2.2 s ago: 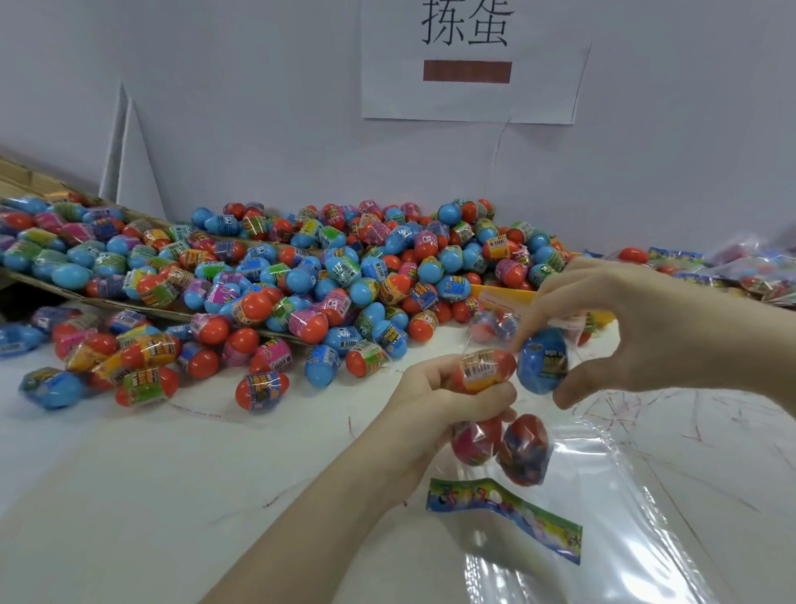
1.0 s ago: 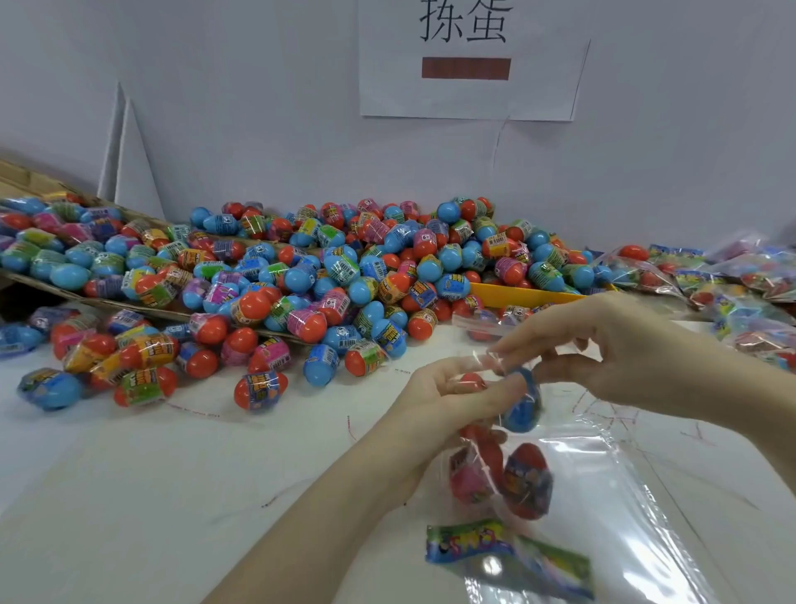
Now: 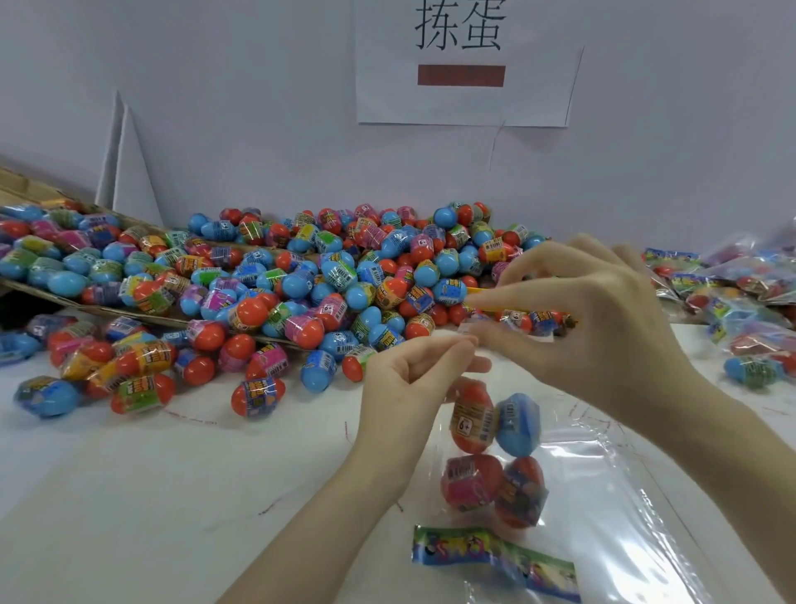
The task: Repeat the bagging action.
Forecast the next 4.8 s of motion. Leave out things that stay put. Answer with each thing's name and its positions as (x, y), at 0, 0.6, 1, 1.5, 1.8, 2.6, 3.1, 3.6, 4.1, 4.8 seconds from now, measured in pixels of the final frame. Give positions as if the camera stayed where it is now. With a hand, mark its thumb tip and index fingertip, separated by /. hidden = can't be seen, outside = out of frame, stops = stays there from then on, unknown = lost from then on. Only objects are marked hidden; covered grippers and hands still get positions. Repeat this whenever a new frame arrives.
clear bag with one blue and three red eggs: (496, 461) (496, 467) (495, 465) (496, 461) (497, 458) (493, 442) (493, 435) (496, 434) (489, 431) (484, 430)
left hand: (474, 343)/(491, 340) (472, 343)/(493, 333) (470, 340)/(490, 336) (473, 337)/(494, 335) (463, 343)/(482, 333) (447, 343)/(464, 329) (448, 332)/(459, 315) (481, 363)/(490, 372) (468, 355)/(486, 368) (451, 359)/(461, 363)
right hand: (456, 328)/(460, 302) (466, 337)/(465, 326) (460, 315)/(488, 343) (480, 292)/(496, 318) (513, 288)/(522, 298) outside (513, 383)/(476, 355) (532, 362)/(495, 353) (535, 358)/(514, 354) (539, 375)/(517, 366)

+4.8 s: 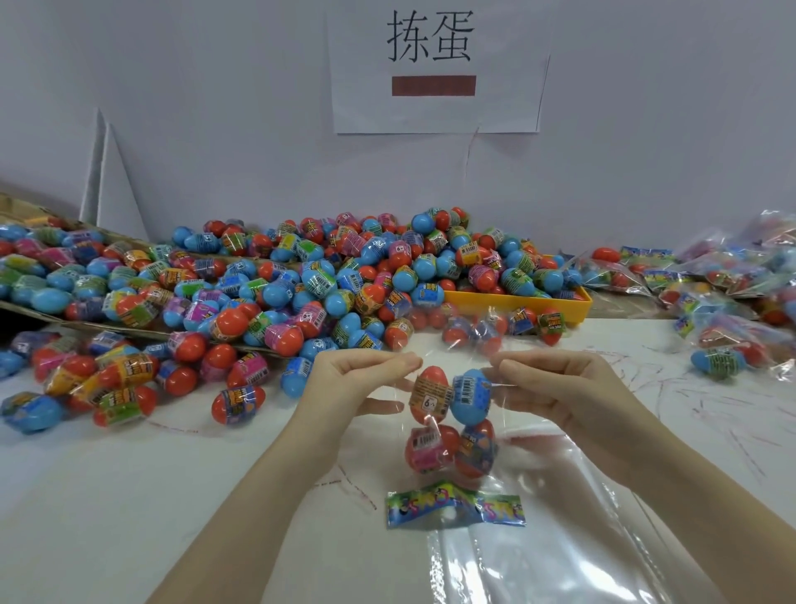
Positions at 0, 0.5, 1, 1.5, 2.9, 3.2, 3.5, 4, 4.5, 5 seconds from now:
clear bag with one blue and three red eggs: (451, 428) (449, 436) (452, 456) (453, 469) (458, 448) (469, 445) (655, 226) (764, 252) stops
left hand: (418, 362)/(430, 365) (406, 386)/(413, 366) (388, 396)/(405, 370) (386, 415)/(403, 403) (442, 409)/(451, 416) (441, 381)/(455, 422) (366, 320)/(374, 325) (349, 348)/(327, 341) (496, 445)/(455, 399) (490, 419)/(487, 429)
right hand: (503, 373)/(483, 366) (498, 380)/(486, 367) (502, 384)/(502, 390) (504, 401)/(501, 409) (483, 439)/(463, 399) (482, 418)/(462, 412) (643, 259)/(611, 254) (537, 509)/(491, 433) (499, 471)/(480, 442) (533, 376)/(509, 352)

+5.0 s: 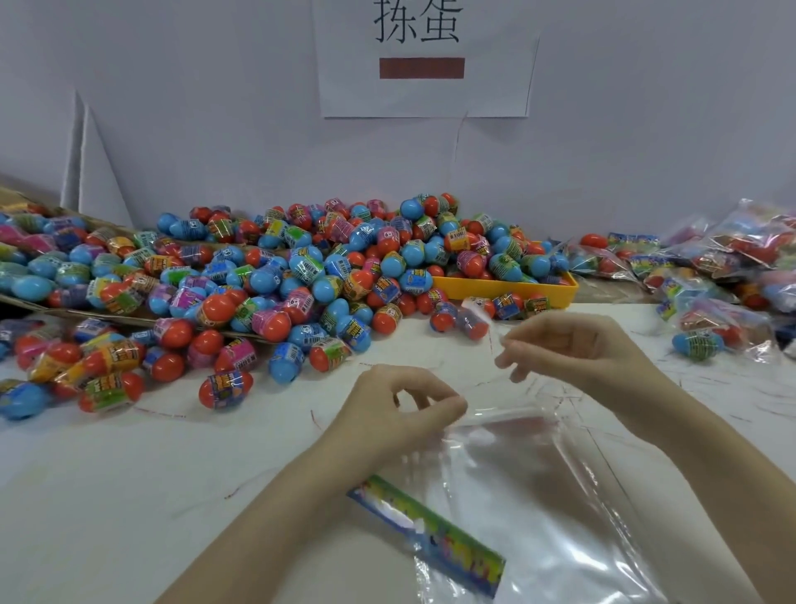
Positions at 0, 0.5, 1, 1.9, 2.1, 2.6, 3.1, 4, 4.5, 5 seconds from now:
clear bag with colorful header: (458, 442) (463, 373) (503, 309) (466, 436) (453, 422) (444, 411) (463, 425) (478, 444) (491, 457) (478, 429)
red toy egg with dark blue label: hidden hidden hidden hidden hidden (504, 263) (461, 321) (436, 362) (436, 407) (435, 422)
left hand: (474, 400)/(470, 410) (459, 368)/(455, 377) (438, 307)/(408, 305) (454, 373)/(456, 377) (444, 372)/(434, 370) (444, 367)/(425, 342) (459, 388)/(449, 342) (493, 390)/(479, 373) (469, 353)/(484, 369) (468, 362)/(485, 375)
right hand: (514, 356)/(492, 334) (502, 370)/(473, 363) (505, 309)/(513, 299) (481, 348)/(480, 366) (484, 287)/(494, 292) (494, 262)/(504, 239) (446, 346)/(438, 300) (444, 366)/(424, 342) (440, 436)/(419, 378) (430, 388)/(432, 384)

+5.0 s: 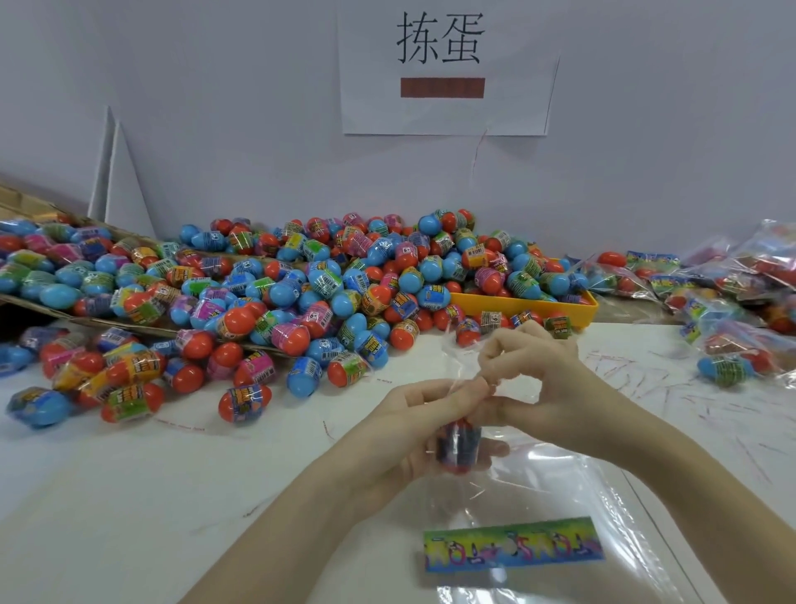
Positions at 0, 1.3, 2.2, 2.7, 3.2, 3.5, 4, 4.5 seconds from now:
clear bag with colorful header: (504, 455) (475, 409) (501, 442) (507, 455) (499, 451) (497, 451) (486, 450) (482, 445)
red toy egg with dark blue label: (459, 445) (435, 400) (467, 431) (471, 445) (466, 436) (465, 459) (455, 446) (453, 442)
red toy egg with blue label: hidden (537, 302) (503, 342) (523, 345) (531, 400) (536, 402) (500, 396) (499, 407)
left hand: (494, 385)/(509, 397) (487, 415)/(493, 386) (515, 469)/(519, 399) (518, 485)/(529, 395) (522, 433)/(540, 399) (524, 426)/(541, 411) (499, 407)/(504, 392) (495, 398)/(496, 383)
right hand: (455, 410)/(456, 406) (532, 293)/(525, 269) (496, 361)/(467, 323) (509, 363)/(503, 299) (554, 379)/(506, 308) (553, 393)/(520, 304) (511, 400)/(486, 307) (481, 421)/(470, 330)

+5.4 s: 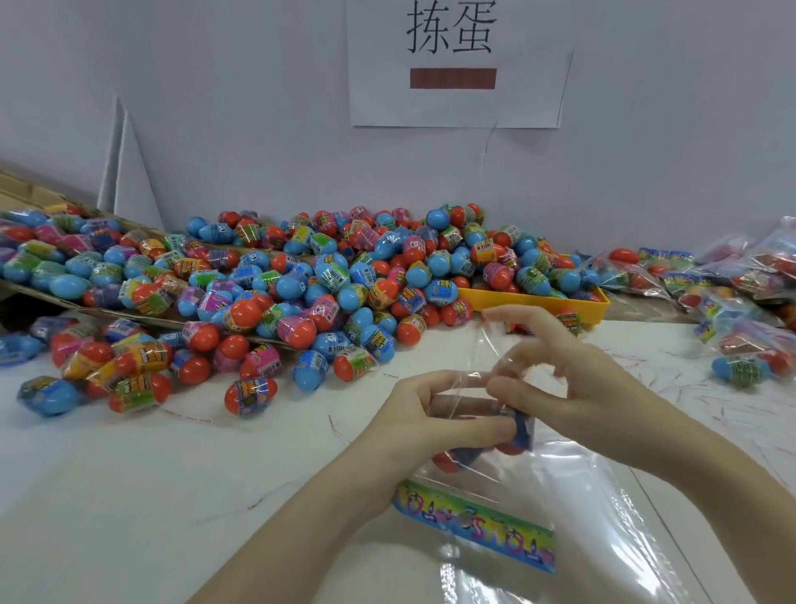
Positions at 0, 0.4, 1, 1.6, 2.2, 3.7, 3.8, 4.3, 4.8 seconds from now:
clear bag with colorful header: (491, 445) (483, 448) (448, 396) (482, 408) (489, 419) (464, 416) (463, 415) (474, 433) (484, 422)
red toy egg with dark blue label: (458, 451) (454, 450) (427, 406) (452, 425) (463, 447) (448, 448) (449, 448) (453, 459) (456, 458)
red toy egg with blue label: (514, 427) (507, 450) (468, 396) (501, 415) (512, 434) (485, 421) (484, 421) (493, 438) (499, 431)
blue toy egg with blue label: (440, 293) (440, 293) (448, 287) (512, 301) (506, 327) (442, 382) (441, 383) (452, 392) (459, 394)
blue toy egg with green label: hidden hidden hidden hidden hidden hidden hidden (446, 267) (510, 307)
left hand: (514, 435)/(504, 388) (507, 442)/(494, 380) (490, 411)/(465, 368) (513, 424)/(502, 378) (512, 448)/(506, 379) (486, 394)/(472, 362) (486, 395)/(472, 364) (504, 407)/(485, 362) (511, 429)/(501, 365)
right hand: (480, 379)/(475, 328) (466, 395)/(458, 340) (444, 295)/(447, 263) (496, 324)/(514, 285) (514, 336)/(502, 303) (441, 242)/(454, 262) (426, 250)/(445, 274) (429, 264)/(440, 248) (510, 321)/(515, 285)

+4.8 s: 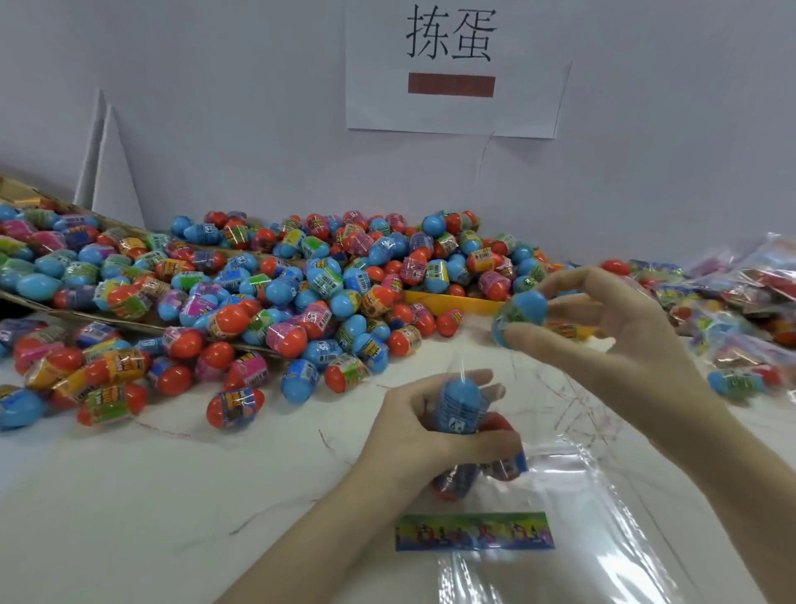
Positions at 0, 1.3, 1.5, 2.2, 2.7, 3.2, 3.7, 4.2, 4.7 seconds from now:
clear bag with colorful header: (485, 438) (476, 422) (470, 424) (501, 487) (514, 501) (520, 512) (520, 514) (510, 507) (499, 499)
red toy egg with dark blue label: (455, 477) (442, 463) (443, 462) (476, 521) (489, 547) (495, 565) (497, 573) (483, 553) (468, 542)
red toy egg with blue label: (501, 448) (495, 449) (490, 445) (520, 492) (535, 513) (541, 526) (547, 529) (532, 525) (519, 518)
blue toy egg with blue label: (459, 408) (446, 388) (440, 387) (472, 447) (488, 466) (493, 476) (495, 479) (487, 472) (475, 463)
blue toy egg with green label: (519, 319) (505, 388) (498, 379) (522, 430) (533, 454) (538, 466) (541, 469) (532, 462) (524, 455)
left hand: (513, 446)/(503, 378) (511, 432)/(496, 366) (511, 423)/(496, 366) (453, 360)/(490, 369) (476, 377)/(509, 403) (479, 393)/(507, 430) (484, 395)/(525, 424) (474, 392)/(521, 409) (479, 371)/(510, 402)
right hand: (521, 334)/(522, 295) (503, 367)/(492, 300) (493, 385)/(471, 340) (475, 368)/(471, 342) (474, 374)/(473, 377) (476, 372)/(487, 386) (489, 353)/(502, 372) (503, 336)/(507, 349) (468, 383)/(462, 362)

